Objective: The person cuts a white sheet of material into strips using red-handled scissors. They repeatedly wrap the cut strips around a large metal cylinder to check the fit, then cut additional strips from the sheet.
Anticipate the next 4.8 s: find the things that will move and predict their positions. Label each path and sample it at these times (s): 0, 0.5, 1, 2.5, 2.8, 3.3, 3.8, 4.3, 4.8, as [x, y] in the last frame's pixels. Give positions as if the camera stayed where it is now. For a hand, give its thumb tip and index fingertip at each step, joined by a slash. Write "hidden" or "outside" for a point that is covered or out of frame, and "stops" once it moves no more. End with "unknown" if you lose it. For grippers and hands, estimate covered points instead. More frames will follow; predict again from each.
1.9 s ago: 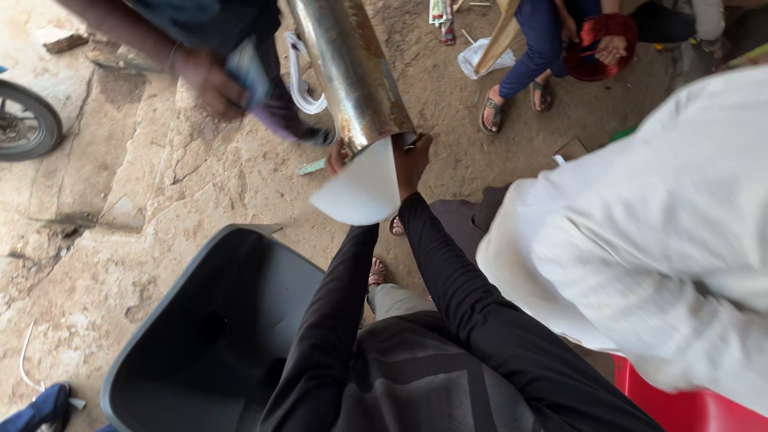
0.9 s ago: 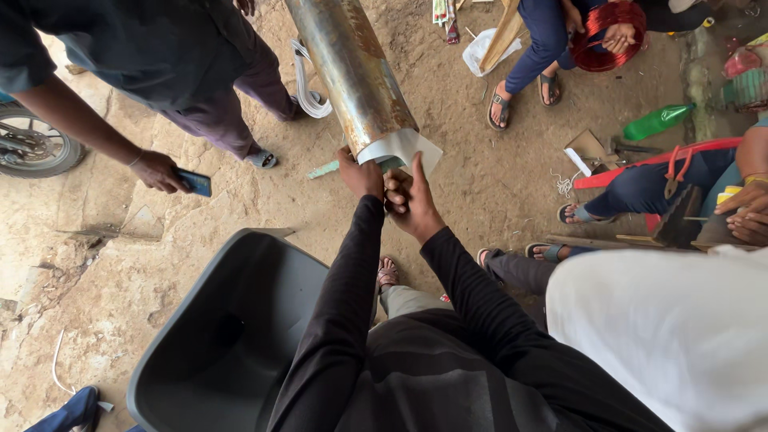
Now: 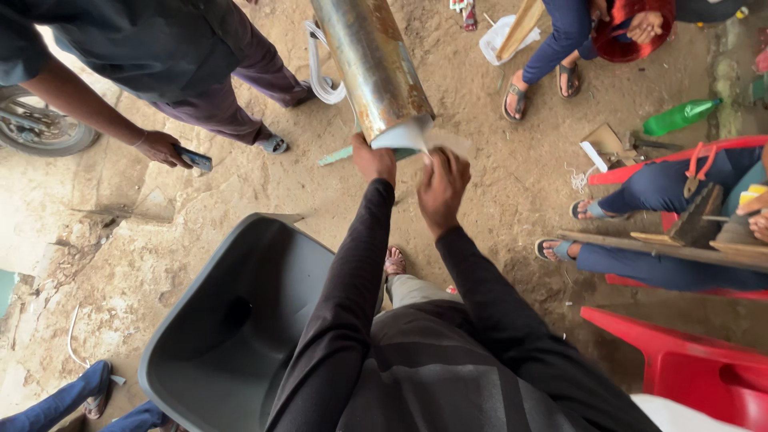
left hand: [377, 131]/[371, 137] [379, 135]/[371, 139] [378, 143]/[363, 137] [381, 139]/[369, 147] [380, 138]/[370, 147] [378, 138]/[371, 143] [410, 184]/[410, 161] [382, 137]/[384, 125] [389, 123]/[387, 119]
right hand: [428, 161]/[429, 153] [426, 169]/[428, 154] [425, 113]/[432, 129] [417, 124]/[427, 132] [415, 126]/[423, 123] [420, 115]/[432, 114] [417, 160]/[416, 136] [440, 149]/[433, 128] [443, 101]/[419, 96]

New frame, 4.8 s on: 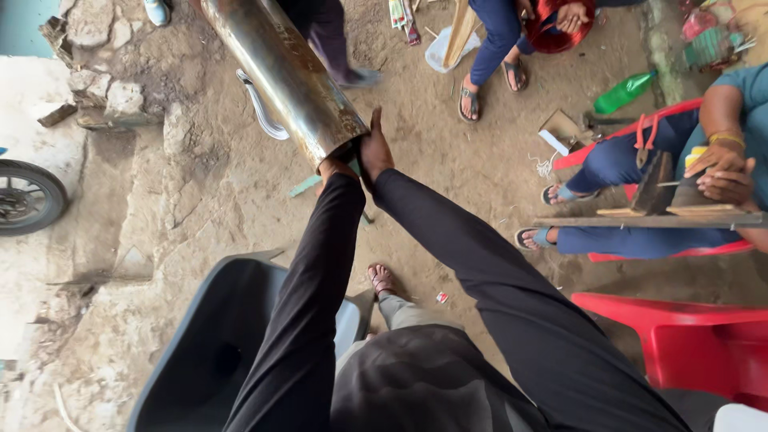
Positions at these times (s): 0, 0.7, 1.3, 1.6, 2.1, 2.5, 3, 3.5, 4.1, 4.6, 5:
left hand: [334, 140]/[334, 136] [353, 147]/[353, 145] [417, 240]/[410, 229] [464, 356]/[458, 343] outside outside outside outside outside outside outside
right hand: [378, 111]/[355, 109] [426, 327]/[445, 298] outside outside outside outside outside outside outside outside outside

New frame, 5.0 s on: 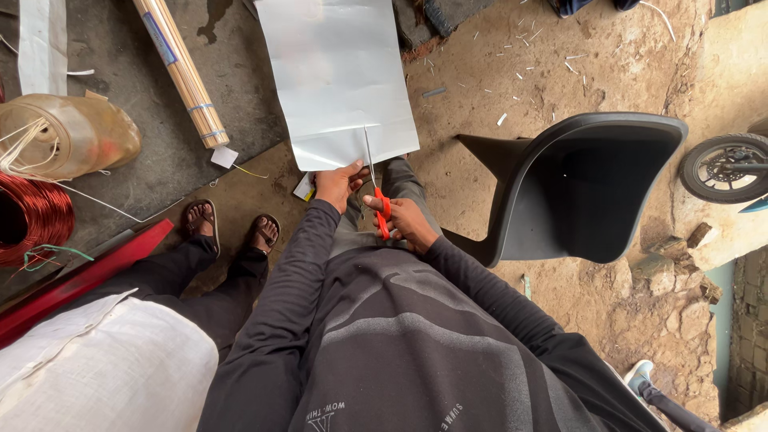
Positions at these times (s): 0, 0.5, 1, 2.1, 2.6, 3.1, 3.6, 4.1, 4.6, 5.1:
red-handled scissors: [376, 186] [371, 191] [367, 190] [361, 180] [360, 165] [357, 156] [353, 148] [358, 130] [363, 113] [377, 104]
large white sheet: [336, 74] [336, 81] [336, 84] [334, 90] [337, 93] [338, 94] [335, 94] [337, 86] [341, 76] [338, 60]
left hand: [360, 163]/[359, 162] [359, 165]/[358, 167] [358, 164]/[355, 168] [355, 167]/[357, 172] [355, 172]/[358, 173] [354, 171]/[354, 181] [352, 172]/[353, 183] [361, 175]/[360, 187] [368, 173]/[368, 186] [389, 166]/[391, 178]
right hand: [369, 199]/[377, 219] [366, 203]/[375, 221] [362, 204]/[373, 221] [357, 193]/[371, 209] [358, 175]/[371, 193] [356, 161]/[363, 183] [353, 156]/[361, 176] [357, 139]/[374, 159] [359, 125]/[374, 145] [375, 120]/[389, 135]

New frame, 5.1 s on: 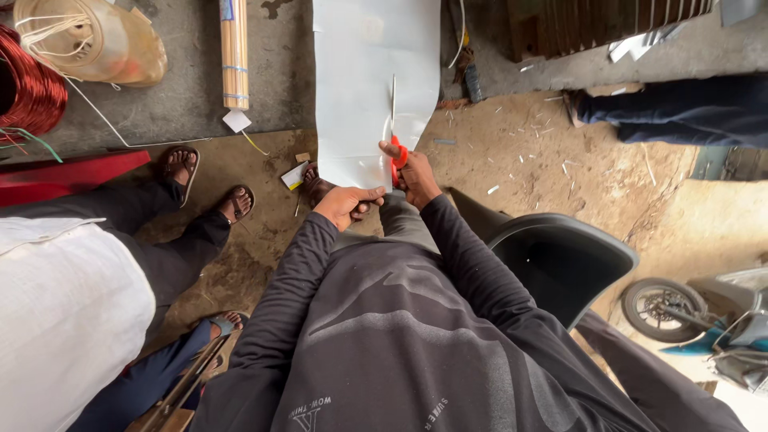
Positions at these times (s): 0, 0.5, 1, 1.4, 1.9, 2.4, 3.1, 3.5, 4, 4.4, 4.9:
red-handled scissors: [394, 134] [399, 133] [404, 110] [404, 101] [399, 92] [394, 82] [395, 70] [398, 55] [398, 40] [398, 25] outside
large white sheet: [374, 82] [379, 75] [384, 69] [383, 64] [377, 66] [375, 61] [374, 58] [375, 51] [371, 39] [369, 30] [369, 18]
left hand: [381, 190]/[378, 201] [389, 186]/[386, 195] [392, 185]/[389, 197] [393, 184]/[390, 197] [391, 188]/[387, 202] [389, 188]/[386, 202] [387, 190]/[387, 199] [387, 187]/[386, 194] [385, 179]/[387, 189] [385, 177]/[388, 184] [379, 159]/[378, 161]
right hand: [386, 146]/[392, 164] [390, 145]/[392, 159] [395, 120]/[396, 135] [393, 110]/[402, 128] [388, 105]/[393, 117] [384, 95]/[391, 111] [387, 79]/[401, 100] [388, 62]/[404, 82] [384, 39]/[398, 57] [387, 25]/[399, 44] outside/[414, 11]

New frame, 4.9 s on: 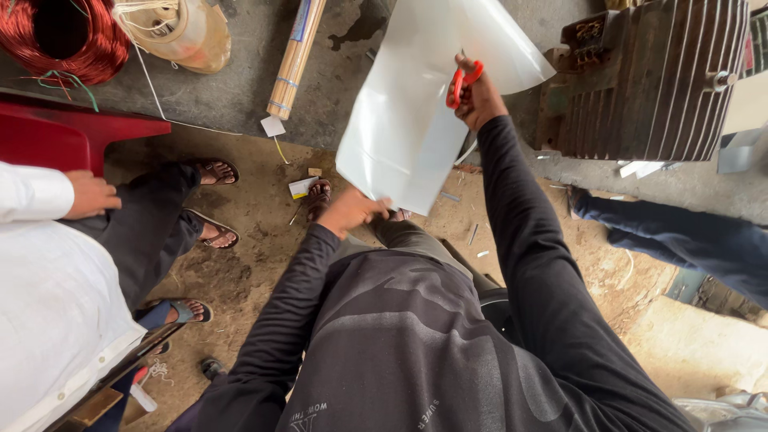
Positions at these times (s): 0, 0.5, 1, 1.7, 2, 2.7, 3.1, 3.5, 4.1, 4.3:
red-handled scissors: [462, 67] [478, 36] [474, 23] [478, 2] outside [469, 8] [473, 46] [489, 95] [503, 68] [500, 79]
large white sheet: [420, 78] [431, 58] [429, 26] outside outside [446, 7] [435, 43] [442, 58] [432, 56] [425, 54]
left hand: [392, 200]/[390, 201] [375, 160]/[375, 171] [367, 148]/[359, 163] [347, 138]/[337, 147] [344, 149]/[341, 158] [378, 172]/[369, 179] [408, 186]/[398, 185] [345, 146]/[341, 137] [303, 145]/[286, 133] [291, 134]/[264, 122]
right hand: [460, 55]/[459, 83] [482, 21]/[468, 53] [470, 14]/[466, 44] outside/[470, 25] outside/[464, 21] [461, 6]/[457, 34] [476, 40]/[443, 79] [492, 110]/[475, 132] [487, 96]/[503, 95] [481, 107]/[503, 106]

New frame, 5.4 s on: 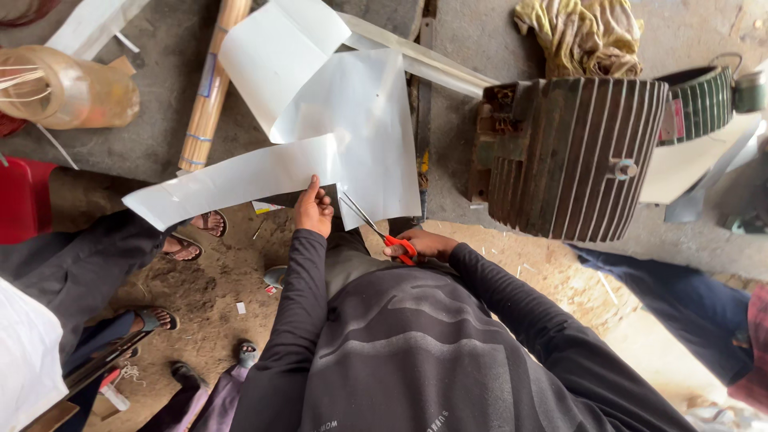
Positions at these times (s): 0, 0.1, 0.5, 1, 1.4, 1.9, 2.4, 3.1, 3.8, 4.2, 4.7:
red-handled scissors: [383, 235] [379, 232] [371, 204] [368, 203] [368, 202] [367, 191] [359, 177] [394, 180] [403, 188] hidden hidden
large white sheet: [342, 114] [340, 110] [358, 104] [364, 104] [359, 102] [363, 98] [359, 88] [372, 75] [372, 75] hidden hidden
white cut strip: hidden hidden hidden hidden hidden hidden hidden [270, 195] [393, 266] [397, 250] [398, 294]
dark grey plastic chair: hidden hidden hidden hidden hidden hidden hidden hidden [438, 427] [438, 427] [458, 406]
left hand: [311, 178]/[317, 183] [317, 176]/[321, 183] [338, 179]/[344, 180] [341, 177]/[346, 180] [342, 176]/[347, 179] [343, 175]/[348, 178] [346, 172]/[350, 171] [337, 199]/[345, 203] [393, 276]/[394, 279] [424, 325]/[427, 315] [486, 354]/[496, 343]
right hand: [384, 249]/[396, 259] [382, 245]/[396, 257] [373, 215]/[373, 235] [371, 212]/[373, 230] [368, 213]/[374, 229] [364, 203]/[373, 218] [357, 187]/[368, 204] [383, 190]/[409, 199] [379, 253]/[378, 239] [382, 278]/[374, 266] [398, 310]/[393, 298]

